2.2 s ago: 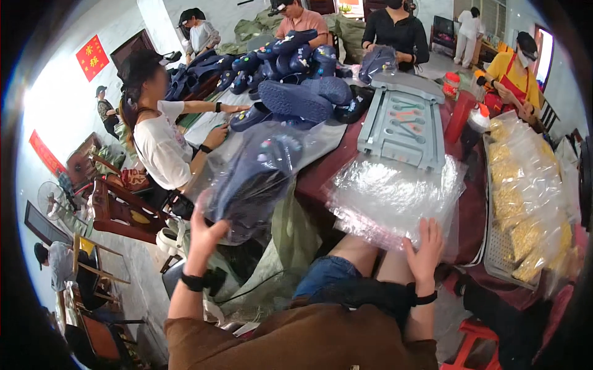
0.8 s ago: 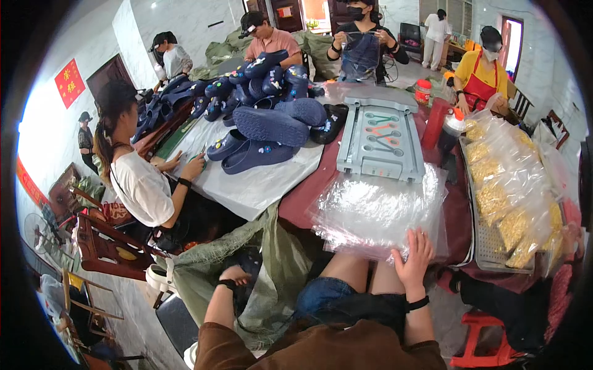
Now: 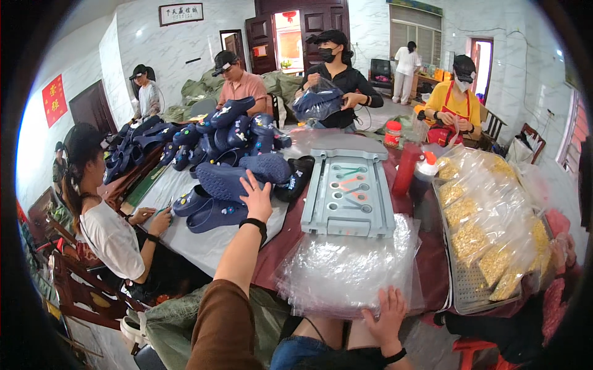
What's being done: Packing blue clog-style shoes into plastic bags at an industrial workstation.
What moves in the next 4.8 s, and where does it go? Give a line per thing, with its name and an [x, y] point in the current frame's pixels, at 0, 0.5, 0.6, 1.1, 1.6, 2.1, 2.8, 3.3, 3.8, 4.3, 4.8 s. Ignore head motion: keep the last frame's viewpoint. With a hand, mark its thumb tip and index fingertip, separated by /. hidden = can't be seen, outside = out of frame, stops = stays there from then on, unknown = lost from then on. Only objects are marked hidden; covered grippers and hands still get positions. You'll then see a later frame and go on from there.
blue clog with charms: [232, 183] [242, 192] [252, 200] [261, 228] [260, 227] [273, 249] [379, 275] [385, 282] [386, 288] [382, 276] [381, 275]
blue clog with charms: [221, 215] [221, 215] [221, 215] [221, 215] [230, 217] [241, 242] [339, 273] [350, 287] [346, 284] [341, 280] [335, 286]
left hand: [268, 208]/[266, 184] [261, 229]/[246, 219] [268, 243]/[249, 232] [249, 268]/[241, 255] [250, 229]/[231, 215] [253, 252]/[244, 241] [351, 271]/[339, 261] [342, 328]/[342, 301] [346, 328]/[353, 311] [349, 326]/[352, 314] [343, 294]/[329, 265]
right hand: [365, 311]/[382, 291] [366, 308]/[383, 289] [367, 307]/[383, 289] [367, 307]/[384, 288] [366, 308]/[384, 289] [364, 307]/[381, 288] [368, 309]/[395, 277] [390, 304]/[403, 284] [379, 300]/[396, 283] [356, 302]/[372, 284] [361, 298]/[374, 279]

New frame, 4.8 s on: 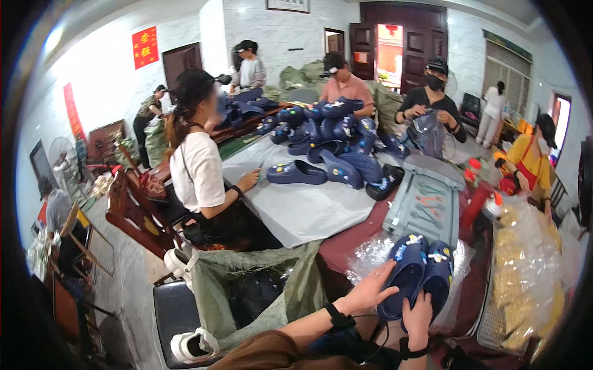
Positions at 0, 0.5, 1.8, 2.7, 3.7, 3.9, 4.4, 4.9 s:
blue clog with charms: [435, 277] [433, 277] [460, 300] [470, 307] [463, 329] [461, 317] [455, 285] [448, 285]
blue clog with charms: [402, 273] [400, 273] hidden [455, 298] [442, 329] [440, 335] [415, 288] [403, 286]
clear plastic bag: hidden hidden [400, 276] [400, 276] [401, 272] [404, 269] [458, 239] [457, 220]
left hand: [396, 289]/[393, 261] [392, 286]/[385, 262] [390, 305]/[401, 285] [393, 281]/[398, 276] [404, 304]/[403, 303] [407, 290]/[406, 289] [385, 275]/[397, 277] [375, 325]/[375, 270]
right hand: [405, 301]/[421, 288] [407, 295]/[417, 287] [447, 334]/[452, 324] [460, 312]/[464, 306] [432, 363]/[435, 359] [434, 358]/[438, 355] [417, 325]/[423, 335] [400, 334]/[410, 345]

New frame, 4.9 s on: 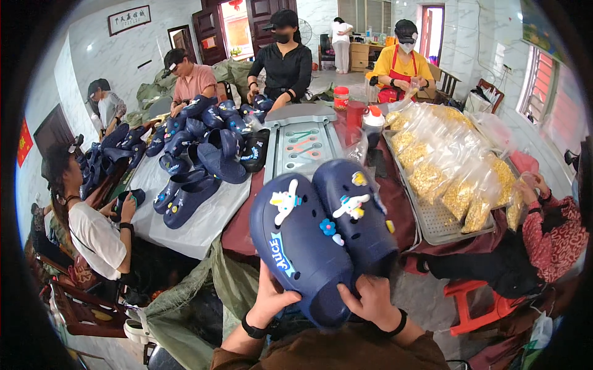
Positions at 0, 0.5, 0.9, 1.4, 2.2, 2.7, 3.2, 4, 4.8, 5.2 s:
blue clog with charms: [357, 217] [363, 232] [350, 231] [351, 224] hidden hidden hidden [409, 186] [358, 227] [356, 238]
blue clog with charms: [298, 245] [312, 242] [320, 234] [324, 239] [373, 230] [403, 224] [387, 231] [394, 229] [351, 276] [351, 279]
clear plastic bag: [329, 153] [309, 157] [309, 157] [309, 157] [301, 151] [322, 200] [302, 230] [312, 223] [308, 183] [302, 183]
left hand: [300, 293]/[271, 241] [296, 262]/[307, 248] [316, 254]/[321, 245] [324, 257]/[322, 249] [290, 156]/[260, 146] [293, 233]/[304, 227] [325, 273]/[326, 242] [263, 214]/[270, 211] [316, 222]/[322, 215] [307, 213]/[310, 213]
right hand: [339, 285]/[357, 289] [373, 256]/[364, 262] [361, 245]/[347, 244] [338, 284]/[366, 243] [408, 275]/[407, 249] [429, 274]/[426, 252] [435, 282]/[428, 247] [446, 272]/[433, 250] [424, 284]/[407, 252] [416, 285]/[398, 256]

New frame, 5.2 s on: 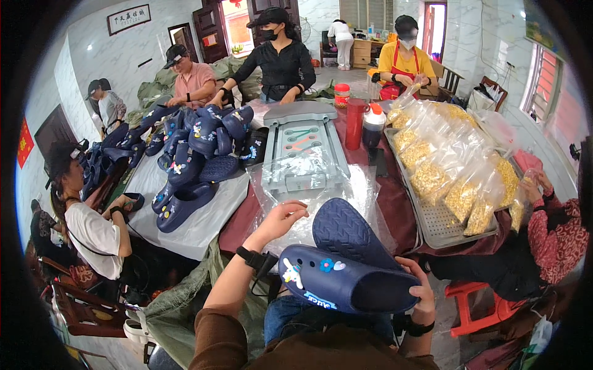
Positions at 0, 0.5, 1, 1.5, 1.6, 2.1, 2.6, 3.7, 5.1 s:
blue clog with charms: [354, 240] [342, 245] [362, 227] [365, 225] [360, 225] [354, 227] [359, 228] [363, 231] [356, 231]
blue clog with charms: [347, 282] [340, 291] [347, 261] [346, 254] [345, 251] [338, 259] [343, 262] [336, 260] [332, 256]
clear plastic bag: [298, 183] [297, 183] [303, 178] [310, 177] [307, 173] [288, 174] [291, 175] [302, 186] [310, 201]
left hand: [304, 213]/[307, 213] [305, 221]/[311, 213] [298, 221]/[302, 212] [292, 213]/[296, 215] [287, 206]/[291, 209] [306, 218]/[299, 211] [315, 229]/[321, 217] [292, 245]/[285, 216] [298, 243]/[308, 242]
right hand: [414, 290]/[397, 259] [407, 293]/[389, 264] [401, 282]/[396, 253] [393, 282]/[395, 254] [389, 284]/[392, 255] [362, 300]/[373, 263] [371, 294]/[383, 263] [362, 295]/[381, 268] [354, 295]/[372, 265]

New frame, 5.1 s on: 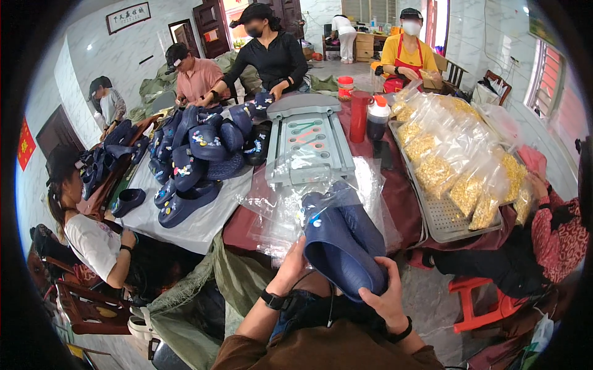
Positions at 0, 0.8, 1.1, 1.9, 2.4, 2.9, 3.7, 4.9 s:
blue clog with charms: [361, 225] [337, 222] [334, 220] [327, 222] [339, 215] [364, 204] [362, 211] [346, 217]
blue clog with charms: [337, 250] [300, 226] [296, 224] [290, 222] [303, 215] [333, 217] [331, 212] [311, 215]
clear plastic bag: [315, 194] [311, 187] [311, 186] [311, 190] [331, 201] [353, 198] [346, 210] [331, 215]
left hand: [303, 237]/[313, 236] [302, 251]/[281, 231] [322, 275]/[289, 238] [323, 281]/[295, 247] [335, 268]/[306, 237] [314, 239]/[310, 221] [321, 263]/[324, 255] [345, 292]/[312, 246]
right hand: [360, 290]/[377, 260] [312, 300]/[330, 243] [314, 297]/[329, 238] [351, 212]/[354, 213] [347, 252]/[350, 253] [345, 274]/[370, 232] [341, 265]/[351, 243] [356, 261]/[363, 248]

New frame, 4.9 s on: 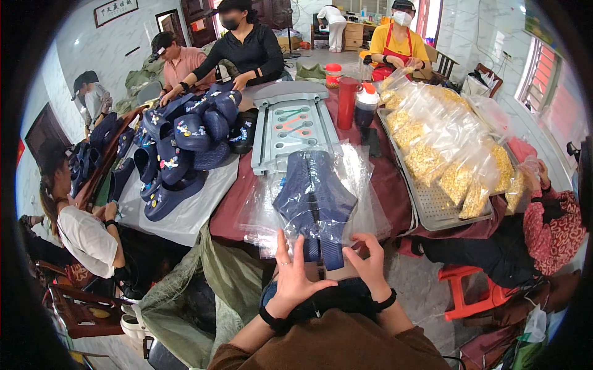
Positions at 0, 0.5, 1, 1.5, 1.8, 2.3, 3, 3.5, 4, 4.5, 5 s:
blue clog with charms: [334, 205] [332, 202] [331, 199] [329, 200] [331, 200] [332, 198] [327, 195] [315, 199] [192, 258] [187, 298] [199, 297]
blue clog with charms: [297, 203] [296, 201] [296, 199] [294, 200] [296, 200] [297, 198] [293, 201] [293, 206] [191, 277] [187, 311] [188, 306]
clear plastic bag: [318, 203] [316, 202] [318, 200] [316, 200] [318, 200] [319, 198] [311, 197] [302, 203] [194, 266] [187, 304] [194, 300]
left hand: [335, 282]/[299, 236] [323, 266]/[292, 231] [322, 260]/[287, 227] [317, 259]/[285, 230] [319, 260]/[288, 231] [319, 259]/[290, 229] [325, 255]/[280, 226] [282, 245]/[257, 223] [150, 294]/[131, 263] [177, 308]/[160, 300] [221, 319]/[195, 312]
right hand: [345, 250]/[352, 237] [341, 256]/[342, 248] [351, 256]/[360, 238] [352, 251]/[365, 229] [352, 236]/[355, 222] [344, 251]/[349, 239] [309, 294]/[313, 243] [335, 239]/[339, 224] stops

